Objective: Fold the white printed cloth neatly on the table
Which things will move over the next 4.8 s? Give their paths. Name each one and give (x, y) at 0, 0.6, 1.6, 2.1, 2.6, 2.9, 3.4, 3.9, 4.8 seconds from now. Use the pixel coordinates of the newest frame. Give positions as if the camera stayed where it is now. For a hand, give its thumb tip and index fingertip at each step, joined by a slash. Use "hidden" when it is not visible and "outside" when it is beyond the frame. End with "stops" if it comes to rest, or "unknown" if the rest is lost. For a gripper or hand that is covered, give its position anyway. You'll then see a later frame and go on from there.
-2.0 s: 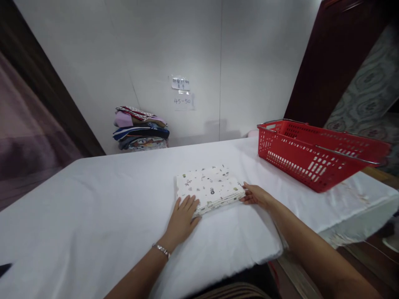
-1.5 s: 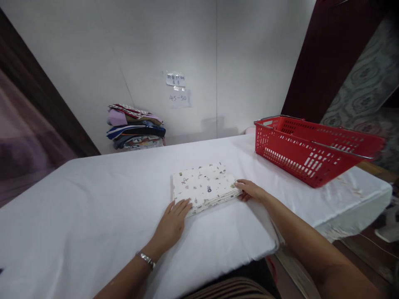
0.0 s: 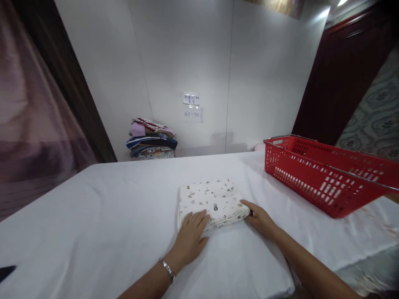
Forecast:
white printed cloth: (212, 203) (209, 201) (194, 242) (201, 229) (205, 227) (205, 228) (203, 230) stops
left hand: (203, 237)/(211, 218) (197, 231)/(209, 212) (143, 196)/(138, 179) (173, 203)/(172, 200) (187, 273)/(201, 253) (183, 233)/(186, 236) (171, 209)/(167, 211) (171, 211)/(170, 207) (172, 203)/(170, 203)
right hand: (247, 217)/(241, 202) (245, 205)/(238, 198) (252, 185)/(247, 178) (220, 192)/(221, 194) (222, 196)/(221, 199) stops

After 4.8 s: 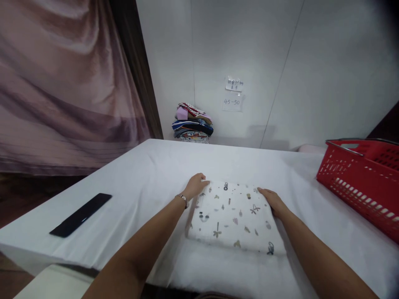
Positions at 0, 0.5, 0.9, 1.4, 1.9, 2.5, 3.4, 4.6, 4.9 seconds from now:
white printed cloth: (233, 214) (233, 214) (234, 214) (234, 210) (232, 214) (232, 214) (235, 213) (241, 212) (242, 213)
left hand: (208, 183)/(206, 183) (209, 177)/(207, 174) (209, 181)/(207, 180) (211, 180)/(208, 182) (225, 192)/(223, 180) (225, 192)/(222, 181) (205, 201)/(204, 197) (206, 187)/(205, 187) (208, 187)/(207, 187)
right hand: (258, 190)/(256, 193) (257, 189)/(255, 191) (257, 189)/(257, 191) (256, 185)/(257, 188) (233, 193)/(234, 181) (243, 189)/(248, 180) (267, 222)/(270, 207) (232, 235)/(226, 221) (228, 215)/(223, 204)

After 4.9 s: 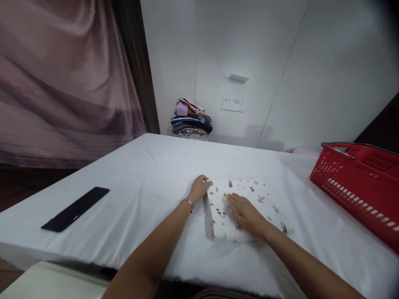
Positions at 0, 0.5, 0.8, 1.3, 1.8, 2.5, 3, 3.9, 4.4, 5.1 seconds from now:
white printed cloth: (244, 208) (239, 208) (239, 208) (237, 208) (237, 208) (237, 208) (238, 207) (238, 209) (242, 208) (253, 206)
left hand: (210, 182)/(208, 183) (209, 182)/(208, 183) (209, 181)/(207, 183) (209, 181)/(207, 184) (210, 181)/(207, 184) (210, 181)/(207, 184) (214, 178)/(217, 176) (220, 189)/(222, 184) (213, 181)/(213, 177) (219, 198)/(215, 201)
right hand: (231, 210)/(225, 199) (231, 181)/(229, 182) (232, 180)/(230, 183) (226, 181)/(223, 181) (225, 181)/(223, 183) (224, 181)/(223, 183) (224, 180)/(221, 182) (243, 182)/(241, 177) (271, 199)/(273, 191) (283, 186)/(285, 180)

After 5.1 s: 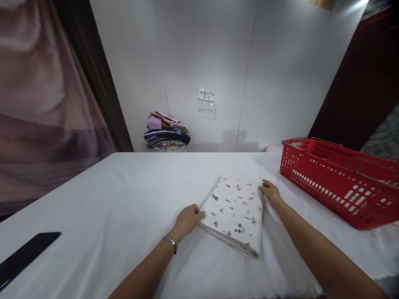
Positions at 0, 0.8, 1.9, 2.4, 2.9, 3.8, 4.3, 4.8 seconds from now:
left hand: (202, 212)/(198, 216) (211, 199)/(208, 201) (210, 200)/(210, 198) (211, 201)/(209, 202) (209, 200)/(207, 203) stops
right hand: (259, 186)/(260, 180) (218, 243)/(212, 219) (222, 182)/(220, 183) (221, 180)/(222, 183) (220, 180)/(219, 182) (217, 183)/(218, 177) (218, 189)/(220, 181) (234, 189)/(236, 182)

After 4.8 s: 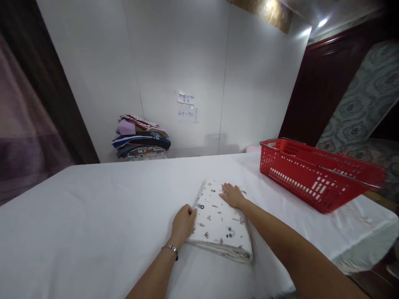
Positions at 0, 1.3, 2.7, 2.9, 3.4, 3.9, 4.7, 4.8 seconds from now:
white printed cloth: (221, 218) (226, 210) (224, 211) (225, 211) (222, 216) (224, 212) (225, 217) (225, 217)
left hand: (195, 209)/(192, 217) (203, 214)/(202, 209) (212, 241)/(214, 228) (213, 241)/(214, 227) (217, 251)/(216, 229) (220, 216)/(220, 209) (215, 208)/(208, 197) (215, 207)/(207, 196)
right hand: (220, 195)/(221, 186) (246, 209)/(243, 200) (259, 237)/(250, 221) (259, 237)/(251, 221) (256, 236)/(247, 220) (236, 247)/(229, 228) (223, 196)/(224, 185) (223, 194)/(225, 184)

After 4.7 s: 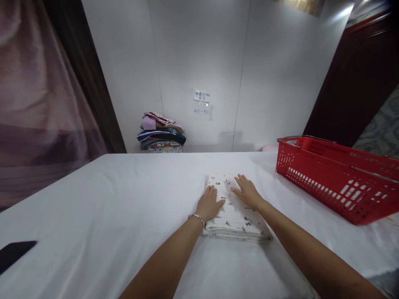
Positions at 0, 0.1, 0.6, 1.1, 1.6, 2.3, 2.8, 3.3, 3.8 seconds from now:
left hand: (224, 200)/(217, 190) (224, 200)/(217, 189) (224, 201)/(217, 188) (224, 201)/(218, 186) (223, 200)/(219, 191) (205, 232)/(203, 232) (205, 237)/(202, 235) (204, 225)/(199, 235) (203, 225)/(204, 222)
right hand: (233, 190)/(234, 180) (233, 188)/(235, 180) (209, 181)/(210, 174) (205, 184)/(207, 179) (216, 247)/(215, 216) (212, 231)/(209, 231) (208, 229)/(207, 235) (209, 237)/(203, 233) (242, 235)/(237, 222)

